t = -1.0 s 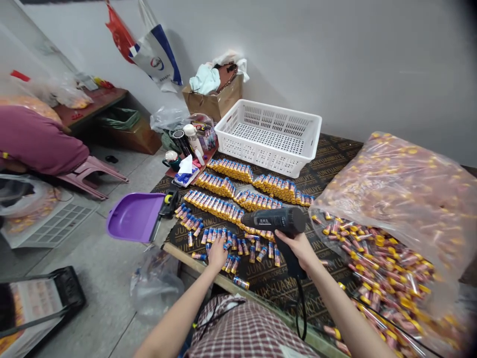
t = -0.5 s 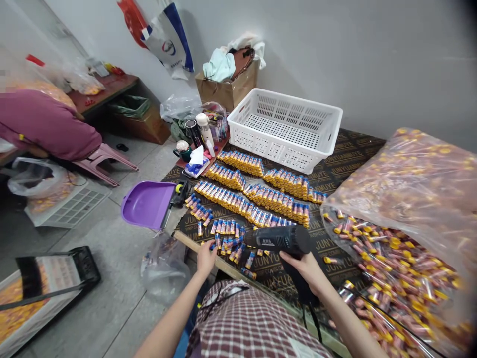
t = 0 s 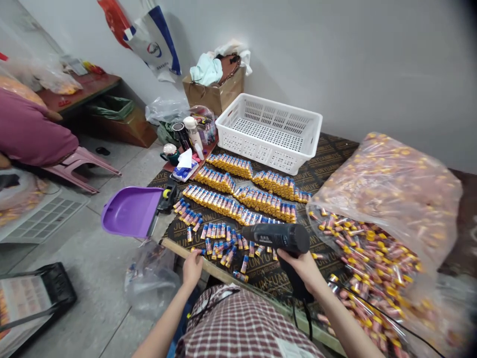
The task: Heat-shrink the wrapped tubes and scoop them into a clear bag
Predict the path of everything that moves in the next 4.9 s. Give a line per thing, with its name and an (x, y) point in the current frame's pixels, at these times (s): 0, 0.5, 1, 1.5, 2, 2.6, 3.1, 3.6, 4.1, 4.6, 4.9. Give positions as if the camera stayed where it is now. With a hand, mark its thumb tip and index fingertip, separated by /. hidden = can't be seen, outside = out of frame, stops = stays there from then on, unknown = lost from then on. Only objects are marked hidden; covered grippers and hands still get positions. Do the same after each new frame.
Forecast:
black heat gun: (284, 238) (370, 264) (373, 265) (350, 252) (330, 246) (355, 276) (311, 237) (285, 221) (315, 253) (284, 260) (294, 237)
bunch of loose blue and yellow wrapped tubes: (224, 245) (232, 240) (233, 239) (235, 241) (228, 240) (232, 243) (229, 243) stops
left hand: (200, 257)/(202, 252) (251, 225)/(256, 223) (288, 245)/(292, 234) (263, 235)/(267, 233) (258, 224)/(258, 218) (267, 234)/(261, 219) (232, 258)/(233, 248) (207, 264)/(209, 255) (214, 265)/(216, 258) (210, 271)/(212, 265) (203, 270)/(205, 265)
right hand: (278, 250)/(279, 243) (357, 271)/(356, 268) (364, 272)/(360, 274) (345, 261)/(341, 261) (325, 259)/(322, 255) (346, 285)/(344, 286) (307, 247)/(306, 244) (279, 233)/(279, 225) (309, 268)/(309, 257) (282, 274)/(281, 263) (289, 249)/(290, 239)

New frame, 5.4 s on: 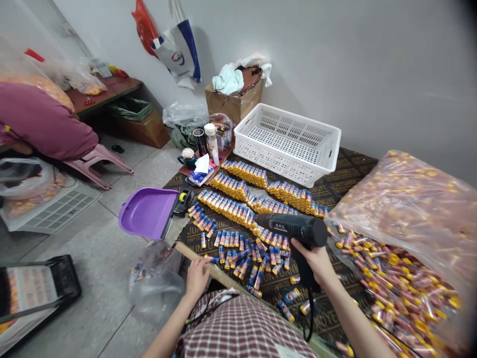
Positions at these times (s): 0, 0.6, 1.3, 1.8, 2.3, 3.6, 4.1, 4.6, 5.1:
black heat gun: (298, 229) (258, 203) (306, 229) (285, 219) (261, 206) (275, 201) (238, 186) (220, 186) (265, 212)
left hand: (206, 268)/(210, 263) (191, 259)/(195, 255) (246, 209)/(245, 203) (221, 226)/(225, 225) (197, 202)/(200, 200) (221, 216)/(222, 210) (211, 216)/(209, 204) (202, 231)/(206, 223) (191, 242)/(195, 237)
right hand: (293, 240)/(294, 231) (251, 212)/(255, 207) (294, 236)/(300, 233) (278, 226)/(282, 222) (255, 213)/(259, 207) (267, 208)/(274, 201) (233, 194)/(236, 192) (216, 196)/(218, 191) (259, 222)/(264, 216)

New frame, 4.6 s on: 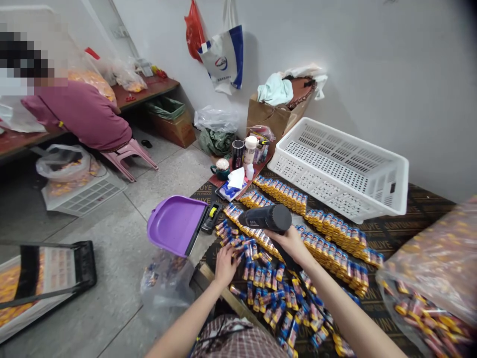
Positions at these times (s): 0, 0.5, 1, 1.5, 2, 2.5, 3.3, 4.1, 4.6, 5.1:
black heat gun: (270, 219) (330, 267) (371, 293) (270, 256) (259, 225) (309, 258) (267, 227) (297, 254) (339, 286) (320, 267)
bunch of loose blue and yellow wrapped tubes: (269, 283) (264, 283) (264, 283) (264, 283) (264, 283) (265, 282) (261, 278) (260, 280) (261, 279) (256, 281)
left hand: (233, 258)/(237, 250) (219, 269)/(223, 264) (197, 310)/(200, 302) (190, 288)/(195, 283) (180, 260)/(185, 257) (233, 224)/(235, 217) (231, 251)/(232, 235) (209, 251)/(213, 246) (227, 235)/(231, 232) (240, 237)/(245, 239)
right hand: (266, 231)/(265, 223) (325, 282)/(325, 269) (362, 310)/(358, 290) (265, 273)/(266, 259) (251, 236)/(257, 230) (293, 268)/(302, 257) (260, 238)/(265, 234) (286, 263)/(294, 253) (325, 293)/(333, 284) (310, 277)/(315, 268)

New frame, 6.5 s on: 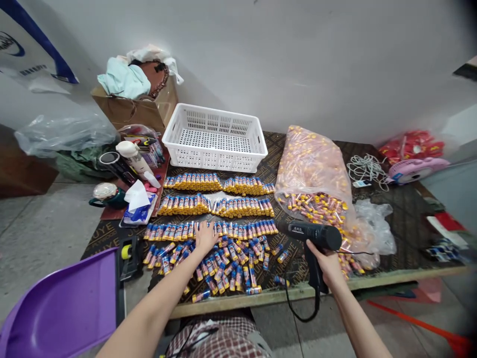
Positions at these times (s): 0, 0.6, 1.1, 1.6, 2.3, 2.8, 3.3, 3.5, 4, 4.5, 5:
black heat gun: (315, 235) (285, 236) (240, 230) (262, 231) (207, 223) (163, 224) (193, 219) (220, 218) (212, 220) (199, 228) (257, 225)
bunch of loose blue and yellow wrapped tubes: (218, 263) (217, 269) (204, 272) (210, 267) (191, 275) (171, 287) (169, 277) (180, 270) (185, 268) (168, 271) (199, 264)
left hand: (217, 233)/(214, 223) (215, 268)/(220, 263) (182, 286)/(189, 279) (200, 233)/(188, 220) (186, 275)/(188, 260) (149, 302)/(155, 292) (149, 277)/(156, 270) (170, 238)/(166, 229) (178, 245)/(175, 237) (146, 260)/(153, 251) (205, 230)/(205, 223)
right hand: (306, 243)/(308, 240) (281, 247)/(281, 242) (237, 243)/(239, 230) (257, 244)/(260, 236) (203, 237)/(206, 228) (161, 240)/(167, 233) (190, 235)/(197, 226) (214, 234)/(220, 223) (205, 234)/(211, 224) (196, 240)/(202, 230) (249, 239)/(256, 230)

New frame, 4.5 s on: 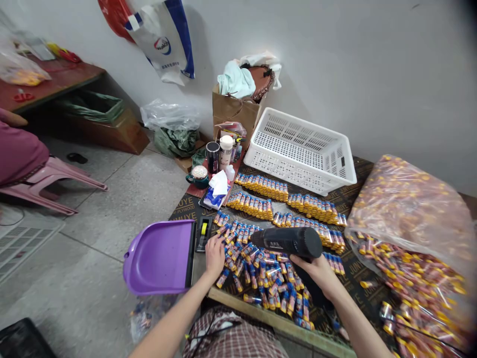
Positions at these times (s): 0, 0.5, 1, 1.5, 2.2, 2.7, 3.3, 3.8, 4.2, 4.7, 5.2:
black heat gun: (292, 243) (366, 269) (373, 264) (342, 251) (346, 263) (311, 269) (359, 306) (352, 279) (363, 273) (294, 257) (285, 261)
bunch of loose blue and yellow wrapped tubes: (261, 271) (270, 273) (275, 272) (283, 281) (276, 280) (264, 280) (262, 277) (265, 277) (270, 278) (256, 274) (256, 274)
left hand: (222, 245)/(227, 239) (272, 239)/(271, 231) (289, 245)/(287, 235) (304, 294)/(304, 285) (244, 233)/(243, 227) (215, 254)/(216, 249) (241, 243)/(237, 231) (247, 241)/(240, 230) (244, 250)/(242, 245) (208, 273)/(209, 268) (208, 280)/(209, 275)
right hand: (292, 255)/(290, 244) (357, 282)/(356, 273) (372, 278)/(363, 264) (346, 267)/(334, 256) (346, 278)/(337, 264) (312, 287)/(305, 271) (358, 325)/(350, 308) (348, 296)/(343, 282) (355, 284)/(351, 273) (295, 272)/(289, 259) (288, 278)/(282, 263)

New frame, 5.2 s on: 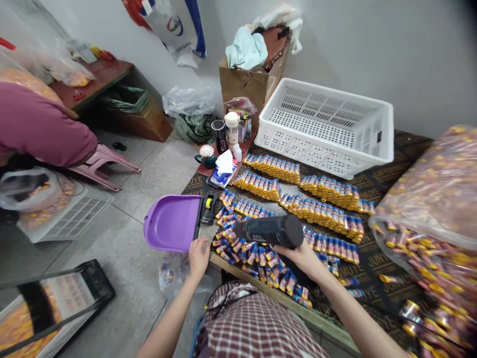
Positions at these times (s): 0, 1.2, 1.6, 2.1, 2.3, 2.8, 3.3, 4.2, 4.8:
black heat gun: (275, 232) (382, 300) (318, 278) (421, 332) (420, 342) (459, 307) outside outside outside
left hand: (207, 244)/(209, 241) (235, 264)/(236, 260) (224, 275)/(225, 271) (253, 272)/(251, 268) (263, 279)/(260, 274) (287, 307)/(282, 301) (307, 279)/(305, 275) (346, 315)/(352, 304) (307, 293)/(304, 286)
right hand: (274, 246)/(273, 234) (382, 320)/(371, 299) (322, 301)/(314, 282) outside/(411, 334) outside/(414, 338) (461, 327)/(438, 304) outside outside outside/(468, 329)

